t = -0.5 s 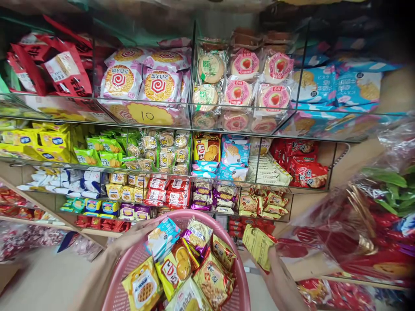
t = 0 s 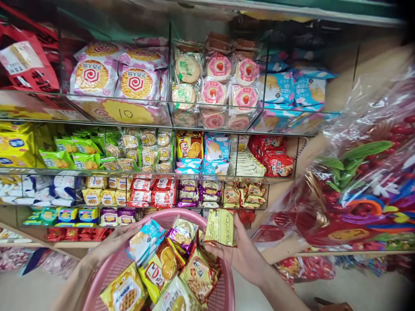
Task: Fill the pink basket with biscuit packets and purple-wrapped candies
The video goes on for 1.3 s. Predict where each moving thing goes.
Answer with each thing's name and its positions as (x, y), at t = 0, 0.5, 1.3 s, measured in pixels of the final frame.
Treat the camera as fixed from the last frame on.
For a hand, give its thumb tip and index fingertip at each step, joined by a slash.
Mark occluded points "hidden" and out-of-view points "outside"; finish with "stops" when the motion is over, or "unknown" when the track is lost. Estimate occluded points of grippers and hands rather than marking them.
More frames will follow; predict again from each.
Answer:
pink plastic basket: (159, 272) (158, 281) (152, 287)
gold and red biscuit packet: (220, 227) (225, 234) (204, 250)
left hand: (138, 227)/(139, 224) (138, 230)/(144, 225) (131, 234)/(135, 228)
right hand: (232, 216)/(212, 219) (226, 237)/(220, 231) (211, 249)/(200, 260)

